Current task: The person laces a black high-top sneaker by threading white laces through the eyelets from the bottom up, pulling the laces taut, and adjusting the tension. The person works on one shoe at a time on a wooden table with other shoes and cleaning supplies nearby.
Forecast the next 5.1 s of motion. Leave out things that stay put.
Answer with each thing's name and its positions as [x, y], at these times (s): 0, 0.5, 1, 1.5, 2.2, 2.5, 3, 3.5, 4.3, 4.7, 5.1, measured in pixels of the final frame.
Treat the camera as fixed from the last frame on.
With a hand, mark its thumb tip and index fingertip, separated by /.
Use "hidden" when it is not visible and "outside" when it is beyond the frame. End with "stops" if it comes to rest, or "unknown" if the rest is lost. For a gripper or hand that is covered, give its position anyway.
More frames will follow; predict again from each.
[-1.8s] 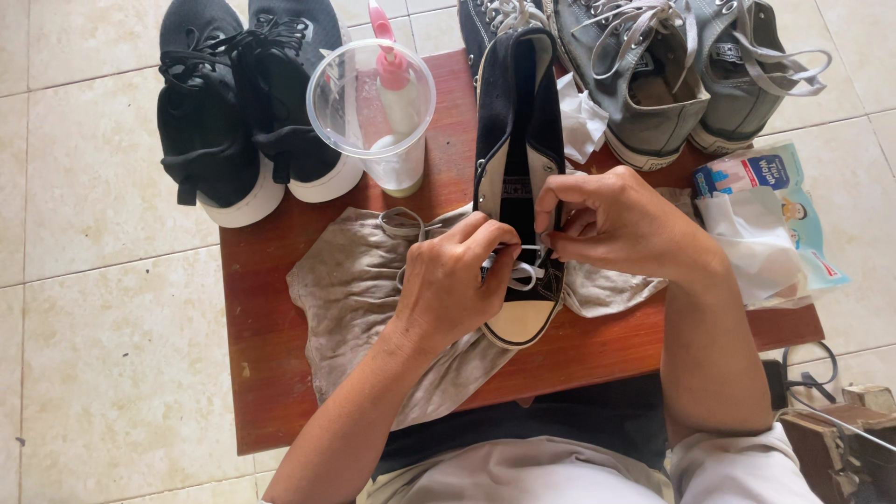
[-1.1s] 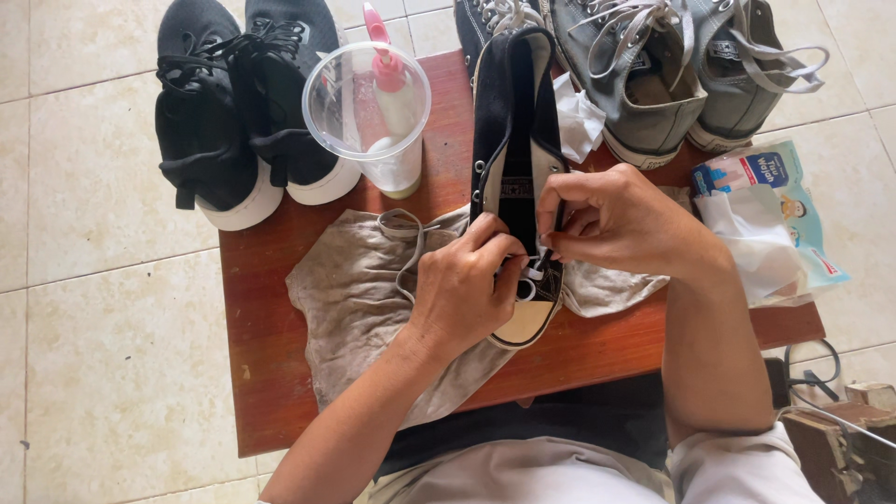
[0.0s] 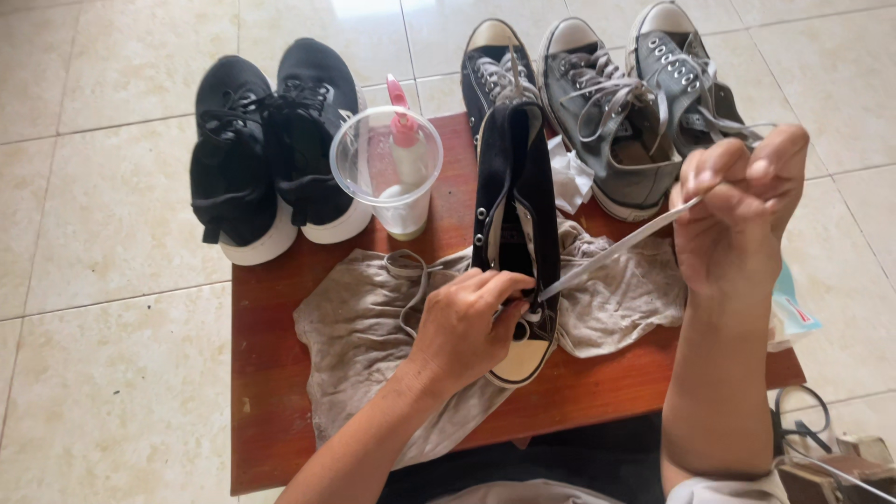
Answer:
white shoelace: [588, 266] [530, 314] [568, 295] [604, 285] [572, 288] [547, 296] [528, 311] [529, 311] [541, 326] stops
black high-top sneaker: [515, 241] [516, 234] [513, 239] [515, 240] [518, 240] [518, 239] [517, 241] [513, 245] [523, 256] stops
left hand: [521, 301]/[530, 286] [523, 296]/[530, 265] [522, 299]/[529, 271] [518, 288]/[517, 285] [504, 299]/[506, 307] [504, 307]/[517, 298] [517, 307]/[508, 307] [514, 306]/[499, 311] [518, 324]/[505, 333] [546, 332]/[516, 320] [532, 325]/[514, 319]
right hand: [698, 192]/[749, 177] [546, 302]/[553, 291] [646, 279]/[650, 286] [852, 225]/[801, 246] [722, 248]/[728, 250] [589, 277]/[637, 273] [540, 305]/[558, 290] [541, 308]/[556, 303] [549, 323]/[572, 323] [550, 319]/[575, 319] [557, 319]/[584, 321]

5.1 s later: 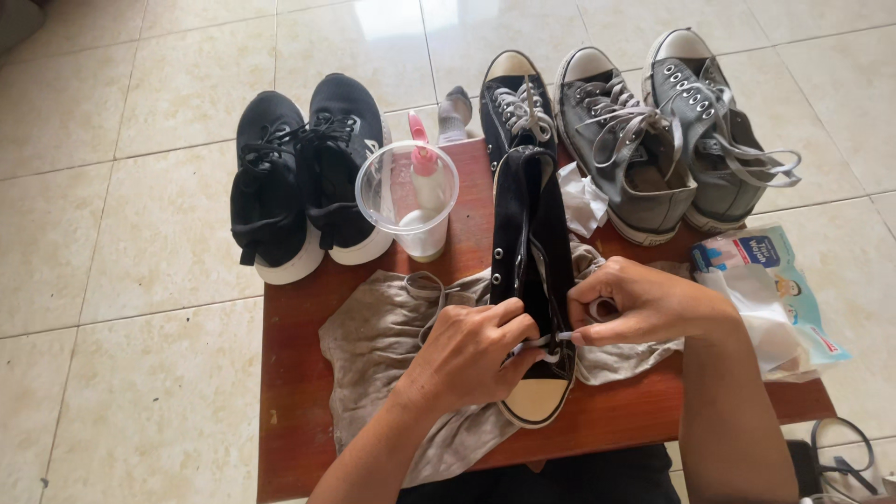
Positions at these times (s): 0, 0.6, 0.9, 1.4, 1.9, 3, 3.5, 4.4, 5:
white shoelace: [546, 344] [547, 340] [544, 341] [556, 342] [564, 340] [588, 332] [550, 338] [527, 342] [523, 342]
left hand: [542, 347]/[524, 341] [528, 335]/[523, 325] [519, 325]/[519, 321] [519, 332]/[520, 324] [559, 357]/[560, 332] [541, 352]/[538, 354] [534, 332]/[520, 325] [508, 322]/[510, 309] [504, 312]/[519, 287]
right hand: [566, 342]/[594, 344] [578, 329]/[587, 332] [574, 317]/[575, 314] [578, 294]/[570, 277] [572, 301]/[577, 287] [733, 245]/[704, 237] [589, 242]/[565, 241] [539, 323]/[530, 324] [529, 317]/[525, 323]

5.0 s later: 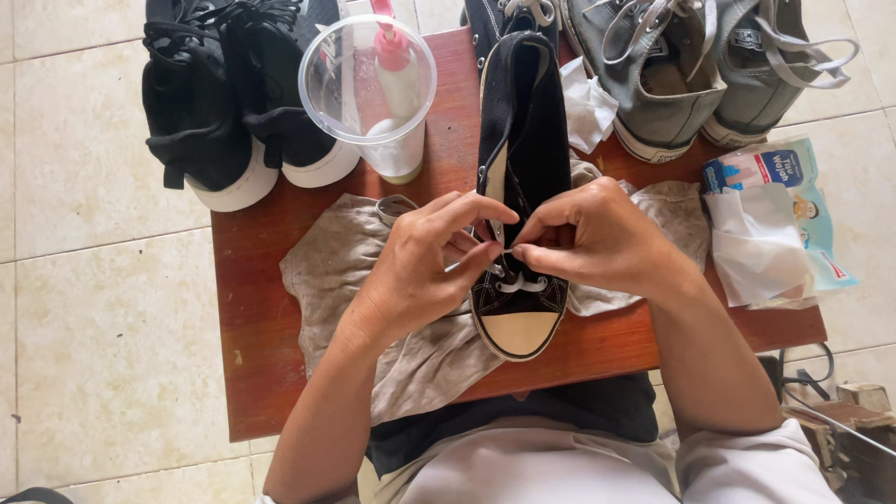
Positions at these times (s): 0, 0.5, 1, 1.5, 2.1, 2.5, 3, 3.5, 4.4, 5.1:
white shoelace: [515, 277] [503, 273] [507, 274] [510, 265] [508, 269] [500, 268] [509, 271] [489, 266] [504, 268] [503, 269]
left hand: [494, 243]/[513, 214] [465, 261]/[481, 185] [479, 264]/[477, 255] [477, 267]/[474, 241] [477, 265]/[481, 223] [468, 268]/[454, 268] [477, 270]/[480, 241] [433, 258]/[428, 249] [464, 258]/[463, 238] [471, 246]/[471, 239]

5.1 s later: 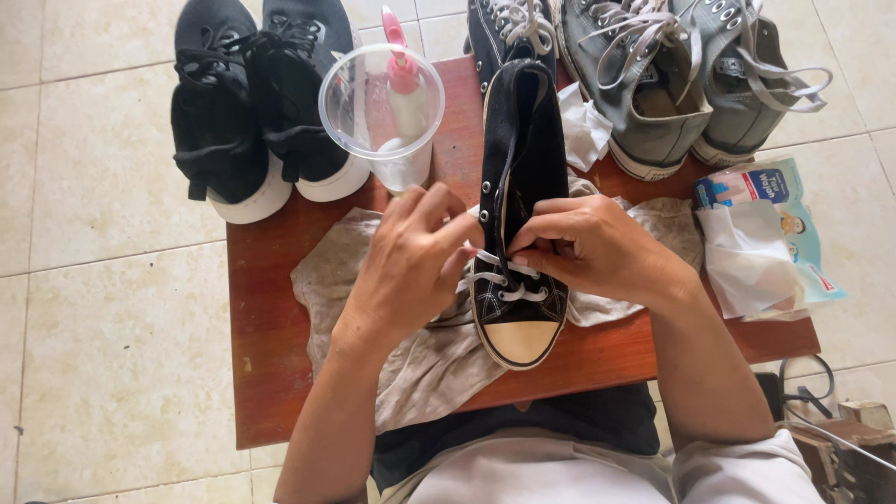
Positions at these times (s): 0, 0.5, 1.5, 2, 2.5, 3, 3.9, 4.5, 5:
white shoelace: [504, 277] [512, 278] [511, 290] [501, 303] [525, 281] [541, 251] [516, 262] [512, 291] [530, 279]
left hand: [473, 256]/[473, 249] [482, 305]/[483, 287] [532, 295]/[537, 287] [517, 276]/[537, 285] [510, 292]/[500, 300] [469, 311]/[451, 312] [511, 265]/[512, 259] [531, 262]/[528, 236] [519, 264]/[512, 275]
right hand: [513, 261]/[517, 258] [528, 260]/[535, 253] [538, 257]/[541, 255] [513, 292]/[500, 289] [537, 253]/[538, 256] [645, 138]/[643, 119] [559, 221]/[549, 194] [535, 238]/[531, 221] [538, 250]/[531, 249]

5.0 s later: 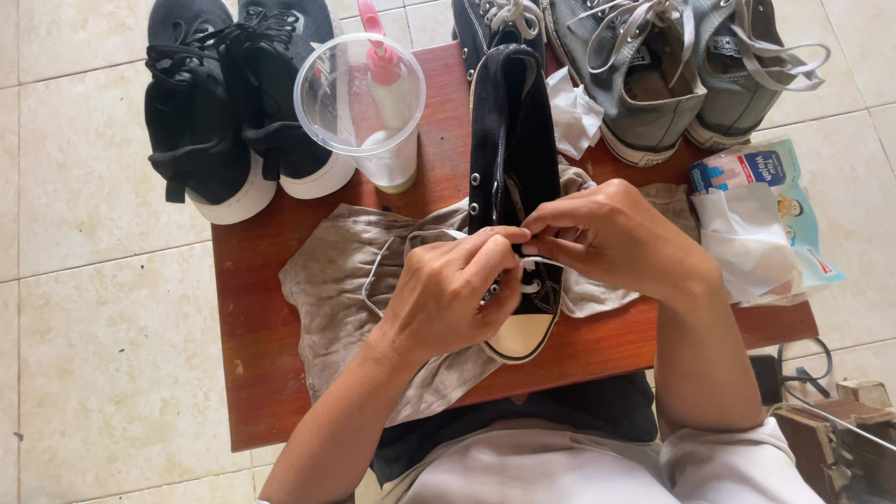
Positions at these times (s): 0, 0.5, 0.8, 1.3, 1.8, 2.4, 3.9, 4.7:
white shoelace: [526, 274] [529, 274] [530, 270] [530, 268] [533, 269] [534, 275] [531, 264] [541, 258]
left hand: [515, 260]/[508, 272] [512, 255]/[525, 254] [514, 252]/[516, 256] [509, 252]/[509, 257] [514, 249]/[510, 257] [521, 254]/[522, 255] [509, 255]/[524, 207] [496, 262]/[519, 224]
right hand: [535, 243]/[527, 244] [546, 256]/[544, 255] [554, 254]/[547, 252] [553, 253]/[545, 251] [552, 251]/[545, 251] [556, 257]/[542, 244] [583, 215]/[598, 245] [774, 113]/[755, 182]

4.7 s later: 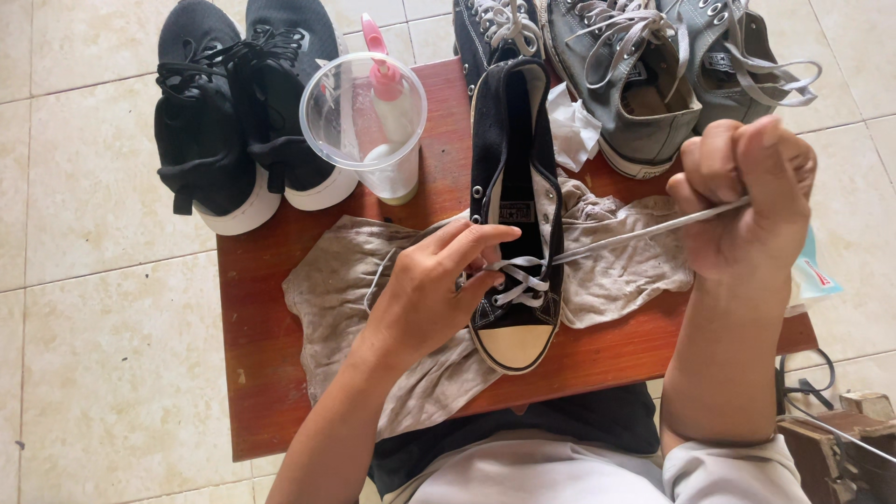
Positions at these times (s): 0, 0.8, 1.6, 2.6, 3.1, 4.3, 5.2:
white shoelace: [539, 269] [538, 268] [521, 279] [530, 275] [532, 272] [533, 281] [538, 281]
left hand: [495, 272]/[517, 235] [488, 289]/[487, 268] [489, 284]/[495, 262] [512, 283]/[525, 254] [514, 271]/[517, 265] [518, 267]/[518, 264] [534, 263]/[527, 262]
right hand: [764, 129]/[748, 195] [870, 117]/[829, 175] [548, 285]/[552, 258] [565, 255]/[563, 253] [565, 258]/[576, 256] [547, 257]/[556, 257] [553, 258]/[559, 256]

